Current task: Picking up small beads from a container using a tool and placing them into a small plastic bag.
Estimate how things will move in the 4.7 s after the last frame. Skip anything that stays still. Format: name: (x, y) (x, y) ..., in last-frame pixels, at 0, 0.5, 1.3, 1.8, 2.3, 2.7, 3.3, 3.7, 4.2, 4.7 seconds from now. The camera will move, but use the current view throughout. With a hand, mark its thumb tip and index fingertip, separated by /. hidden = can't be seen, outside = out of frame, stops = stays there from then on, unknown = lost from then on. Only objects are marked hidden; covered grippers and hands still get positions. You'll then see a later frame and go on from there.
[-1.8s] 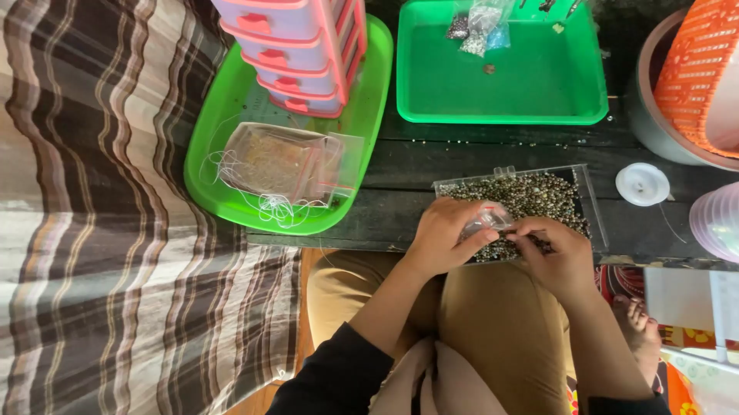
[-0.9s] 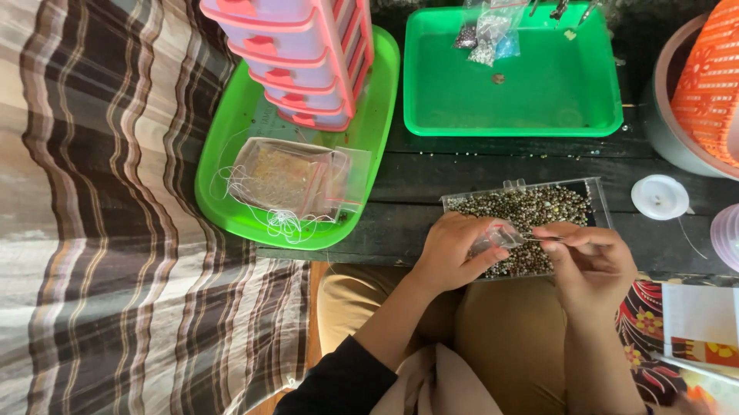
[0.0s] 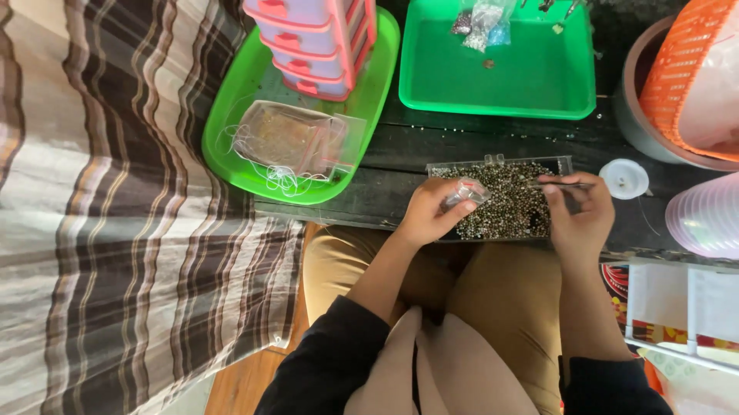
small clear plastic bag: (466, 194) (467, 191) (435, 177) (435, 181) (438, 181) stops
metal tweezers: (562, 184) (542, 184) (497, 197) (469, 211) (463, 203) (489, 215) (475, 227) (476, 225) (484, 204) (487, 213)
left hand: (472, 202)/(481, 194) (478, 200)/(480, 183) (450, 186)/(445, 170) (445, 190)/(445, 171) (442, 190)/(448, 180) (441, 189)/(447, 181) (448, 195)/(444, 170) (447, 196)/(442, 173) (447, 199)/(445, 184) (444, 193)/(450, 182)
right hand: (551, 184)/(566, 183) (534, 184)/(543, 184) (488, 199)/(496, 194) (465, 216)/(464, 208) (472, 203)/(461, 202) (489, 221)/(488, 212) (470, 235)/(465, 225) (471, 232)/(465, 220) (489, 205)/(490, 203) (488, 217)/(491, 211)

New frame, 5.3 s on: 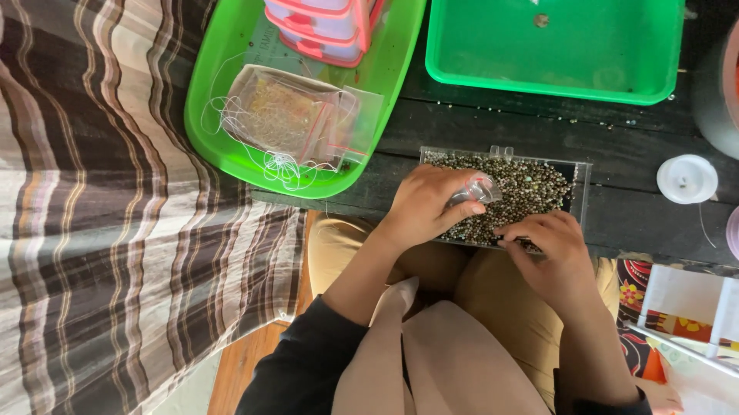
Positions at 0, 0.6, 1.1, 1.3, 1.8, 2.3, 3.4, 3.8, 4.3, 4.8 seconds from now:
metal tweezers: (510, 239) (520, 201) (508, 233) (509, 234) (533, 202) (499, 234) (509, 230) (523, 210) (523, 227) (526, 222)
left hand: (487, 209)/(486, 174) (485, 211)/(486, 185) (485, 210)/(486, 185) (485, 210)/(485, 183) (485, 212)/(486, 183) (487, 211)/(485, 176) (484, 213)/(483, 187) stops
right hand: (504, 240)/(505, 237) (522, 198)/(532, 208) (506, 236)/(504, 233) (511, 235)/(506, 236) (536, 200)/(545, 207) (498, 235)/(501, 230) (513, 230)/(510, 229) (535, 207)/(530, 215) (523, 233)/(522, 224) (533, 218)/(529, 227)

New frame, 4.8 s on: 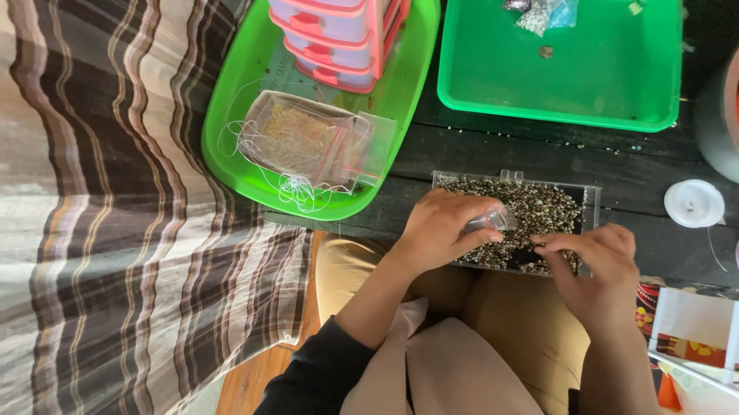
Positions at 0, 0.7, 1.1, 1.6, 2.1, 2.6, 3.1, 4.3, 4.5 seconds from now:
metal tweezers: (540, 244) (558, 238) (559, 243) (561, 224) (539, 234) (523, 248) (534, 224) (555, 237) (558, 225)
left hand: (501, 236)/(500, 212) (501, 241)/(499, 208) (511, 238)/(503, 206) (504, 231)/(498, 198) stops
right hand: (547, 241)/(544, 249) (549, 239)/(559, 232) (552, 246)/(546, 246) (562, 230)/(549, 224) (536, 244)/(528, 234) (525, 252)/(518, 246) (545, 221)/(538, 228) (545, 234)/(555, 240) (544, 215)/(557, 229)

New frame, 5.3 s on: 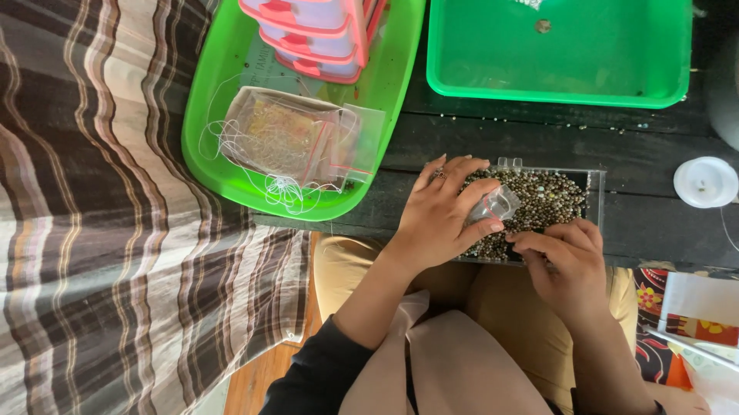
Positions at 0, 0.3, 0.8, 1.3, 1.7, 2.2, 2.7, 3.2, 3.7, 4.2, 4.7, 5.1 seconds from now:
metal tweezers: (515, 242) (545, 223) (517, 241) (542, 229) (538, 227) (514, 234) (562, 222) (523, 235) (519, 229) (554, 227) (592, 212) (540, 230)
right hand: (524, 240)/(517, 244) (565, 214)/(552, 234) (525, 240)/(519, 243) (555, 224)/(547, 241) (549, 225)/(545, 235) (518, 234)/(519, 235) (557, 222)/(569, 229) (512, 234)/(517, 231) (512, 231)/(513, 228) (550, 223)/(552, 227) (573, 217)/(578, 213) (534, 232)/(531, 225)

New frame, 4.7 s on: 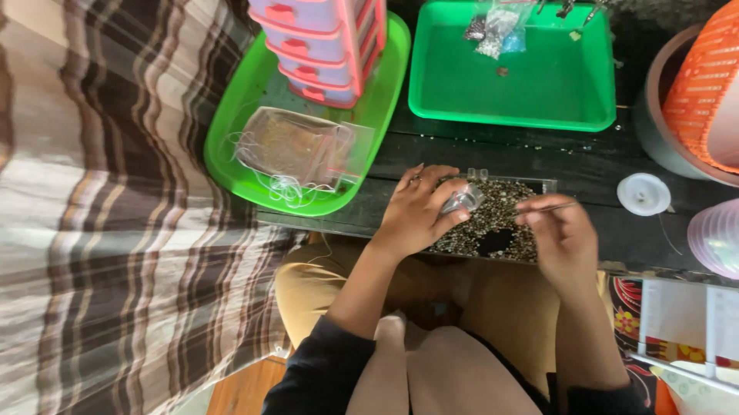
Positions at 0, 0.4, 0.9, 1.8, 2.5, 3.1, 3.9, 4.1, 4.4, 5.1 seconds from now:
metal tweezers: (545, 209) (505, 228) (527, 220) (499, 232) (507, 227) (509, 214) (499, 231) (501, 231) (499, 230) (507, 233)
right hand: (531, 214)/(534, 210) (501, 230)/(498, 224) (510, 222)/(512, 218) (502, 230)/(497, 232) (511, 227)/(507, 228) (521, 208)/(511, 216) (502, 230)/(499, 230) (506, 229)/(501, 231) (506, 227)/(499, 230) (515, 234)/(509, 234)

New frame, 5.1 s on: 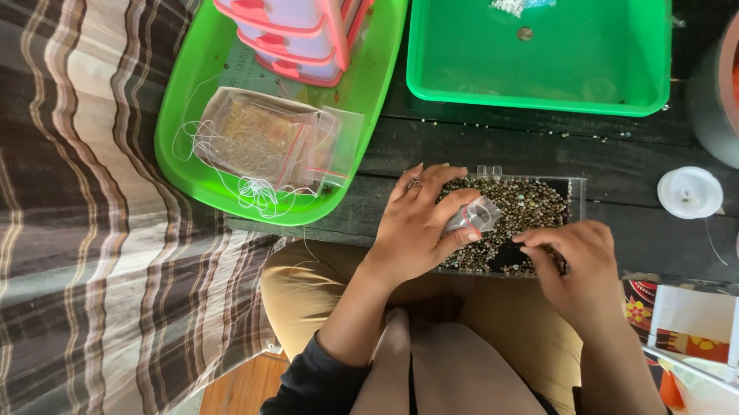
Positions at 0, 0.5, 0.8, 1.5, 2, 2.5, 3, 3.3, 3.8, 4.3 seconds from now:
metal tweezers: (522, 244) (515, 246) (518, 234) (502, 258) (502, 259) (556, 235) (497, 259) (500, 256) (524, 233) (522, 267)
right hand: (531, 245)/(525, 246) (529, 240)/(519, 250) (540, 228)/(531, 250) (512, 256)/(504, 261) (510, 256)/(499, 258) (563, 228)/(564, 240) (504, 256)/(493, 255) (510, 252)/(497, 254) (549, 222)/(541, 242) (533, 265)/(523, 263)

